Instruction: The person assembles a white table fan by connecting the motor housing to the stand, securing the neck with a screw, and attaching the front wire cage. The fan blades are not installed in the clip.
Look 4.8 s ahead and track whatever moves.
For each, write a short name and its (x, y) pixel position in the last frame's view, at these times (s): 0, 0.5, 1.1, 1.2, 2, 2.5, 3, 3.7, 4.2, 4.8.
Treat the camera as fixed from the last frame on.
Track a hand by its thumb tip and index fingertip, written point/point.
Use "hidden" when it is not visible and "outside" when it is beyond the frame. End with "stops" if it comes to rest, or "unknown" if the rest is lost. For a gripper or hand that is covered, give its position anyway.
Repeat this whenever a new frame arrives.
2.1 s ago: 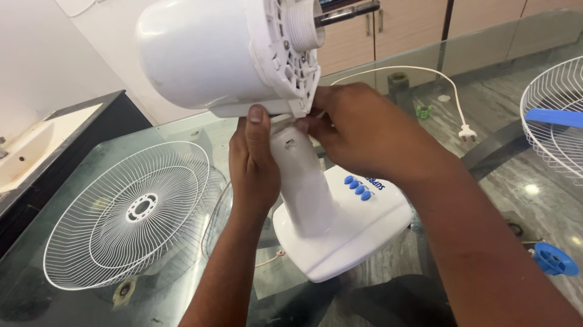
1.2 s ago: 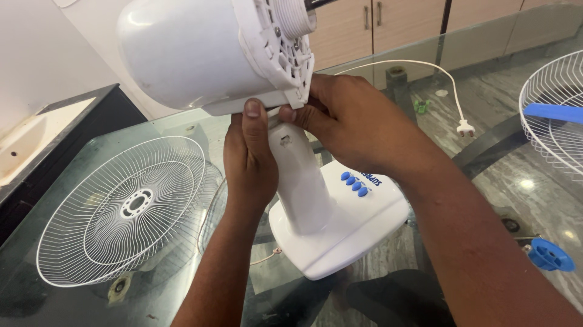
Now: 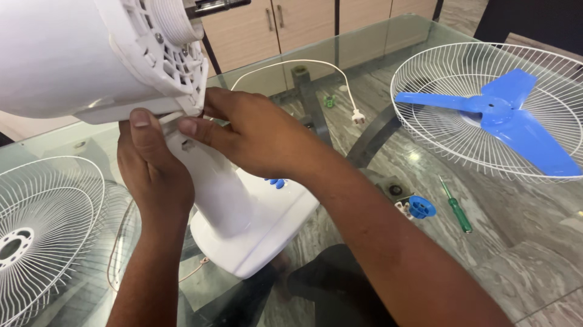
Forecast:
white table fan body (motor housing and stand): (196, 159) (197, 156) (197, 159) (194, 159) (195, 156) (201, 158) (197, 163) (187, 147) (191, 154) (192, 156)
short metal bolt: hidden hidden hidden hidden hidden (204, 144) (188, 148) hidden hidden hidden
left hand: (133, 118)/(168, 116) (129, 114)/(167, 133) (134, 116)/(169, 120) (133, 117)/(169, 116) (132, 114)/(179, 117) (139, 116)/(171, 133) (135, 114)/(172, 124) (136, 110)/(168, 112) (128, 120)/(163, 119) (121, 128)/(157, 122)
right hand: (188, 127)/(210, 126) (410, 208)/(417, 193) (416, 208)/(411, 201) (414, 208)/(408, 199) (330, 166)/(331, 151) (213, 168)/(216, 147) (198, 162)/(199, 144) (185, 151)/(198, 122) (198, 147)/(180, 131) (205, 149)/(207, 122)

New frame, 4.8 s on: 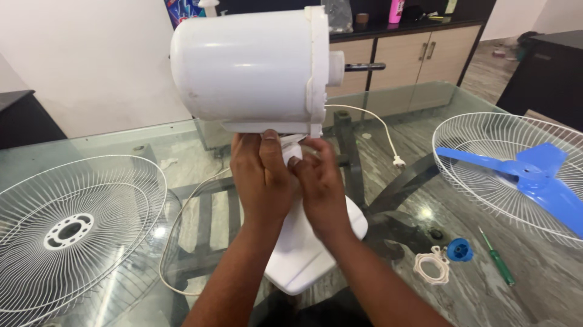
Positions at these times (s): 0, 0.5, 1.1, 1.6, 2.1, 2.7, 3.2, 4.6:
white table fan body (motor housing and stand): (293, 163) (290, 162) (294, 157) (294, 160) (314, 155) (311, 157) (270, 227) (254, 265)
left hand: (267, 134)/(279, 134) (265, 133)/(278, 131) (272, 134)/(283, 135) (275, 130)/(278, 154) (238, 108)/(271, 126) (172, 127)/(223, 128) (109, 209)/(183, 179) (177, 256)/(178, 248)
right hand: (298, 160)/(300, 141) (291, 183)/(294, 162) (250, 219)/(297, 165) (262, 213)/(276, 170) (284, 207)/(335, 127) (331, 227)/(297, 157) (321, 287)/(247, 256) (290, 260)/(253, 277)

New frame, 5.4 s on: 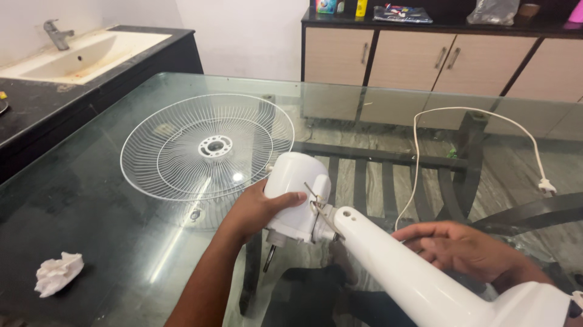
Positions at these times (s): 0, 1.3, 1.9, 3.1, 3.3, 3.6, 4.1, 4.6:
white table fan body (motor housing and stand): (364, 234) (355, 214) (358, 234) (361, 237) (347, 221) (336, 216) (336, 195) (364, 211)
screw with white wing knob: outside outside outside (570, 296) (471, 281) (435, 219) (445, 260) (491, 304)
left hand: (300, 198)/(293, 193) (328, 204)/(331, 205) (336, 246)/(330, 237) (337, 258)/(345, 236) (326, 245)/(335, 226) (322, 245)/(313, 236) (338, 235)/(308, 214) (362, 254)/(331, 223)
right hand: (421, 239)/(397, 238) (487, 298)/(497, 255) (495, 259)/(533, 223) (516, 303)/(529, 282) (455, 269)/(456, 249) (407, 204)/(397, 191) (381, 240)/(387, 217) (392, 254)/(400, 229)

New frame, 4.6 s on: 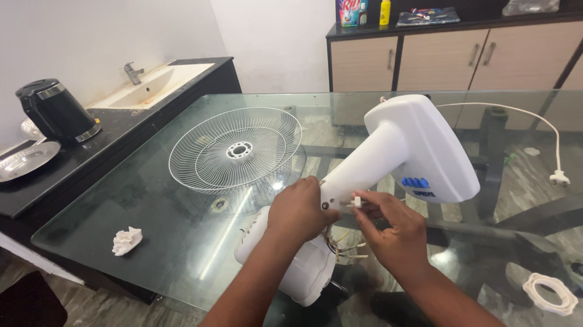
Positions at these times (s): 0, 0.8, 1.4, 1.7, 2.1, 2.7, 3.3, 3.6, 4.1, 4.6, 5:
white table fan body (motor housing and stand): (342, 184) (333, 190) (335, 196) (335, 196) (340, 196) stops
screw with white wing knob: (355, 202) (357, 205) (350, 210) (348, 216) (339, 222) (329, 222) (329, 222) (334, 219) (331, 218) stops
left hand: (339, 218)/(316, 195) (328, 221)/(309, 189) (329, 228)/(311, 194) (330, 229)/(312, 193) (330, 226)/(315, 198) (327, 230)/(316, 201) (333, 230)/(315, 200) stops
right hand: (354, 211)/(357, 191) (351, 216)/(356, 197) (345, 223)/(349, 202) (340, 228)/(345, 207) (333, 241)/(342, 213) (336, 228)/(342, 212) (340, 233)/(344, 222) (348, 236)/(352, 225) (346, 237)/(357, 231) (345, 239)/(347, 219) (344, 240)/(345, 221)

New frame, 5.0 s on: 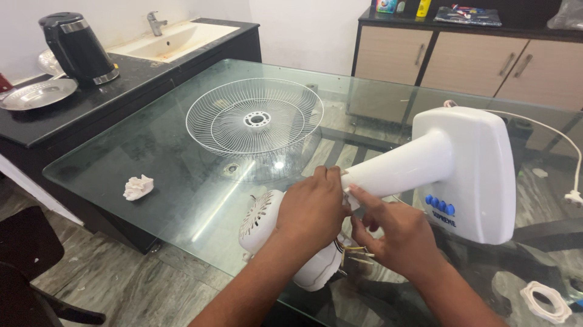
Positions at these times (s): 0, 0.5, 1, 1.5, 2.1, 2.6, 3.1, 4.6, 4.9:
screw with white wing knob: (349, 195) (352, 198) (350, 202) (352, 199) (356, 203) (364, 204) (364, 206) stops
left hand: (346, 209)/(335, 177) (349, 211)/(333, 180) (344, 208)/(338, 169) (348, 192)/(342, 173) (343, 226)/(343, 182) (353, 225)/(347, 188) (347, 217)/(344, 175) (342, 218)/(346, 180) (341, 217)/(344, 182)
right hand: (357, 222)/(363, 202) (359, 217)/(374, 207) (362, 218)/(361, 202) (354, 214)/(362, 210) (350, 203)/(368, 202) (378, 201)/(381, 202) (364, 225)/(376, 217) (362, 196)/(366, 217) (354, 219)/(366, 197)

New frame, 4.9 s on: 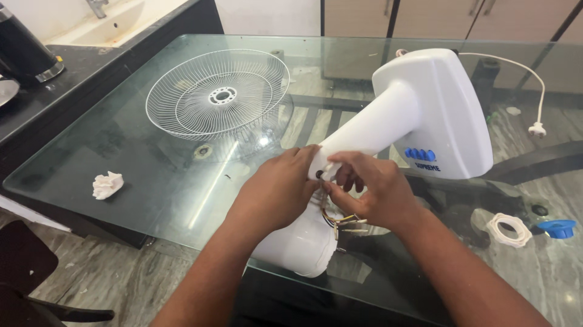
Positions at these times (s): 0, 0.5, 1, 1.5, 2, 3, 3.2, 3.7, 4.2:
white table fan body (motor housing and stand): (339, 147) (340, 150) (339, 151) (340, 145) (344, 145) (309, 113) (302, 108) (294, 123) (300, 117)
screw with white wing knob: (332, 171) (331, 176) (330, 176) (327, 162) (339, 163) (325, 136) (314, 137) (308, 145) hidden
left hand: (315, 184)/(313, 148) (315, 186)/(316, 147) (312, 186)/(316, 150) (315, 177)/(317, 150) (320, 123)/(344, 148) (311, 118)/(330, 121) (303, 112)/(326, 114) (274, 102)/(317, 105) (278, 115)/(311, 112)
right hand: (327, 183)/(337, 160) (327, 166)/(340, 178) (330, 186)/(329, 167) (324, 166)/(337, 155) (331, 162)/(339, 152) (317, 127)/(331, 137) (314, 154)/(317, 122) (310, 153)/(320, 127) (310, 128)/(327, 149)

